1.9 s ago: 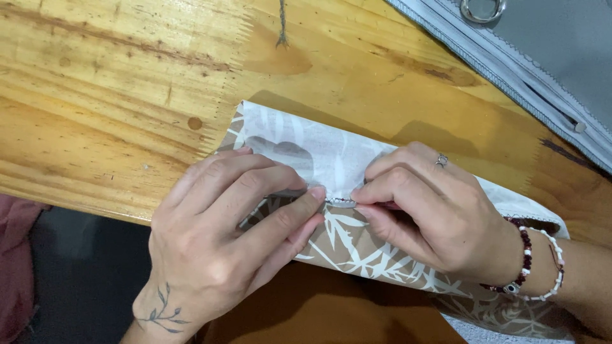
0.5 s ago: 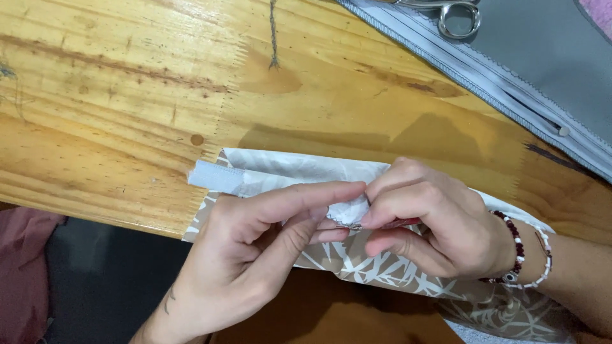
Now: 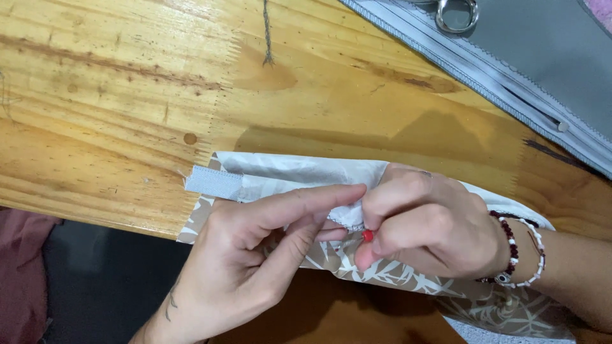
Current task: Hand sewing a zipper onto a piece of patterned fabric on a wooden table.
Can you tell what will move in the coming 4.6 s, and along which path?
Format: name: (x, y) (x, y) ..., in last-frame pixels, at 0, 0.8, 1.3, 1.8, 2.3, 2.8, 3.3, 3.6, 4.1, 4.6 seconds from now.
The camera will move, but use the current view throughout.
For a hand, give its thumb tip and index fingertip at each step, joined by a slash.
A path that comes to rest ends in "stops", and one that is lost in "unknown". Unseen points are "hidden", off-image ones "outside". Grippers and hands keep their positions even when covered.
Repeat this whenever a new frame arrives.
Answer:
brown leaf-patterned fabric with gray zipper: (349, 234) (356, 228) (359, 232) (357, 240) (358, 239) (357, 227) (364, 231) (361, 236) stops
red seam ripper: (368, 235) hidden hidden hidden hidden hidden (362, 209) hidden hidden hidden
left hand: (319, 221)/(356, 193) (317, 219)/(347, 185) (315, 222)/(349, 189) (328, 232)/(360, 200) (349, 233)/(348, 226) (325, 202)/(334, 202) (321, 227)/(336, 216) (328, 208)/(334, 219) (335, 219)/(339, 218) (338, 217)/(339, 218)
right hand: (350, 253)/(379, 247) (373, 216)/(365, 206) (373, 225)/(359, 209) (379, 237)/(367, 221) (376, 236)/(364, 222) (384, 244)/(375, 242) (376, 203)/(367, 192) (378, 202)/(359, 207) (372, 201)/(352, 214) (386, 194)/(359, 209)

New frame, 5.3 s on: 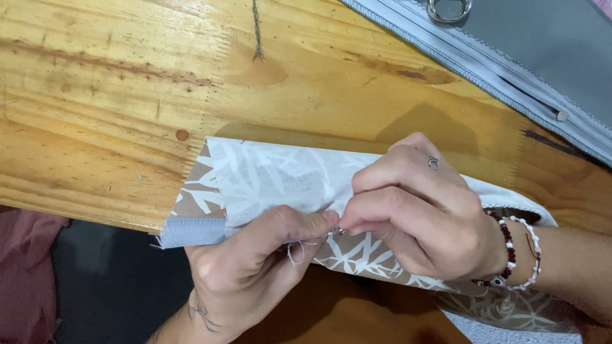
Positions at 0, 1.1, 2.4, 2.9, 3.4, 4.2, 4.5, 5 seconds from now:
brown leaf-patterned fabric with gray zipper: (354, 239) (346, 231) (341, 225) (357, 208) (353, 211) (351, 207) (351, 210) (352, 216)
red seam ripper: hidden hidden (372, 199) (397, 150) (391, 151) hidden hidden hidden
left hand: (330, 214)/(325, 225) (307, 208)/(315, 216) (314, 203)/(319, 195) (312, 161)/(303, 180) (310, 166)/(311, 182) (310, 168)/(308, 187) (312, 170)/(310, 189) (334, 195)/(321, 183)
right hand: (359, 220)/(346, 216) (351, 204)/(343, 198) (355, 213)/(344, 193) (369, 164)/(365, 158) (392, 155)/(359, 155) (384, 150)/(352, 153) (373, 180)/(349, 174) (412, 134)/(396, 148)

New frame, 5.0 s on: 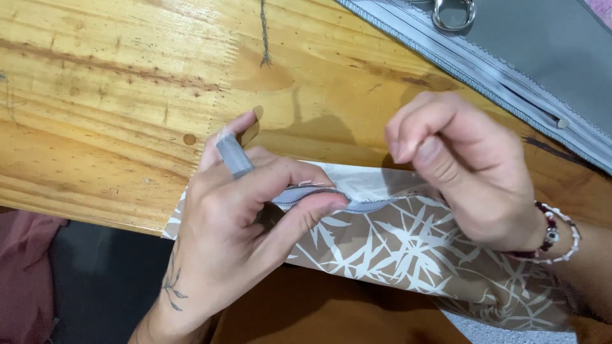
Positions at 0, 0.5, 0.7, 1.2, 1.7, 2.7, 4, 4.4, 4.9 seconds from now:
brown leaf-patterned fabric with gray zipper: (359, 225) (358, 237) (370, 236) (369, 236) (372, 247) (372, 238) (359, 239) stops
red seam ripper: hidden (429, 199) (421, 217) (428, 225) (407, 218) (447, 211) (401, 241) (430, 228) (402, 241)
left hand: (341, 204)/(328, 192) (348, 227)/(341, 211) (359, 243)/(350, 217) (358, 235)/(339, 207) (366, 246)/(352, 213) (359, 215)/(351, 199) (315, 218)/(325, 238) (317, 215)/(320, 238) (313, 215)/(311, 253)
right hand: (417, 144)/(401, 157) (354, 219)/(353, 197) (368, 205)/(363, 191) (379, 214)/(375, 194) (362, 208)/(368, 189) (410, 194)/(412, 181) (370, 206)/(360, 209) (379, 205)/(374, 200) (381, 202)/(357, 202)

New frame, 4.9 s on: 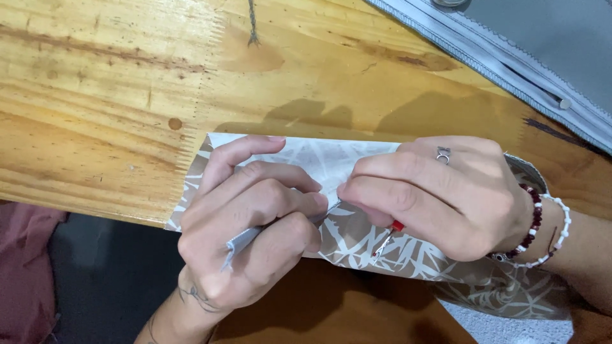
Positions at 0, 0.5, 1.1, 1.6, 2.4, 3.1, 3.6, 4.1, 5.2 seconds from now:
brown leaf-patterned fabric with gray zipper: (352, 222) (352, 222) (353, 213) (360, 212) (376, 216) (383, 218) (391, 220) (386, 232) (340, 239)
red seam ripper: (397, 226) (405, 225) (402, 229) (390, 205) (431, 146) (449, 146) (526, 110) hidden outside
left hand: (301, 200)/(301, 240) (300, 196)/(301, 242) (320, 164)/(331, 175) (314, 168)/(332, 177) (334, 176)/(351, 176) (332, 165)/(331, 168) (283, 143)/(303, 145) (311, 148)/(318, 143) (299, 211)/(305, 197)
right hand: (374, 186)/(349, 187) (377, 172)/(359, 184) (385, 192)/(371, 198) (387, 183)/(361, 172) (396, 162)/(391, 175) (414, 164)/(420, 181) (487, 127)/(476, 147) (367, 209)/(359, 212) outside

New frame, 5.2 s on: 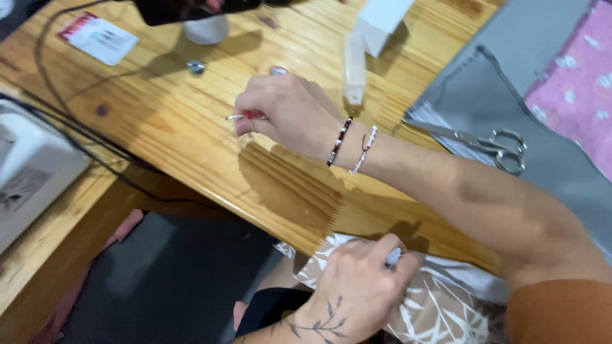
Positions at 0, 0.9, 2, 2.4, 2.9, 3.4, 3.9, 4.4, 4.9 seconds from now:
brown leaf-patterned fabric with gray zipper: (430, 296) (453, 304) outside outside outside outside (483, 333) (477, 289) (461, 293)
red seam ripper: (249, 115) (490, 252) (587, 326) (582, 319) (571, 320) (523, 293) (476, 267) (476, 266) (478, 282)
left hand: (400, 270)/(409, 260) (430, 258)/(420, 249) (434, 287)/(424, 282) (415, 255)/(405, 256) (403, 252)/(400, 210) (409, 232)/(390, 229) (432, 248)/(421, 245) (438, 241)/(414, 256) (418, 244)/(408, 255)
right hand: (234, 128)/(250, 126) (463, 244)/(435, 224) (543, 315)/(524, 303) (551, 316)/(545, 322) (529, 315)/(528, 310) (469, 296)/(474, 285) (438, 277)/(453, 246) (449, 261)/(451, 248) (450, 267)/(452, 257)

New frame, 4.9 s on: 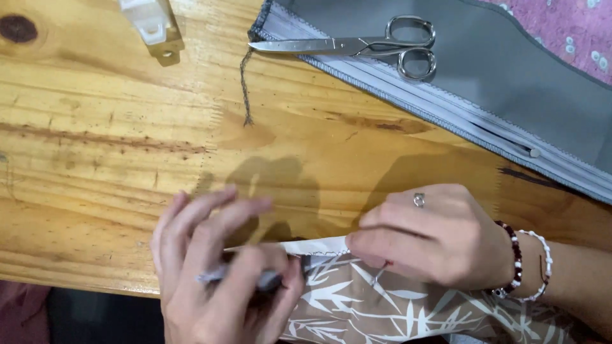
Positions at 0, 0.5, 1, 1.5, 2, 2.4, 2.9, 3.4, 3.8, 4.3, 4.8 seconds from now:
brown leaf-patterned fabric with gray zipper: (363, 296) (348, 312) (356, 318) (368, 322) (379, 316) (396, 326) (395, 312) (371, 298) (369, 302) stops
red seam ripper: (388, 264) (378, 279) (366, 254) (373, 238) (381, 222) (391, 239) (382, 219) (374, 202) (372, 207) (376, 213) (375, 216)
left hand: (292, 247)/(282, 269) (305, 263)/(296, 299) (312, 272)/(301, 302) (309, 282)/(308, 287) (310, 273)/(303, 288) (339, 280)/(329, 254) (338, 296)/(339, 295) (340, 273)/(326, 287) (339, 278)/(327, 288) (338, 284)/(322, 289) (336, 285)/(321, 290)
right hand: (352, 252)/(354, 236) (336, 280)/(336, 268) (340, 259)/(335, 265) (330, 276)/(327, 265) (352, 240)/(348, 244) (362, 259)/(364, 262) (368, 231)/(337, 221) (359, 243)/(345, 247) (353, 245)/(350, 251) (348, 250)/(352, 256) (348, 251)/(351, 258)

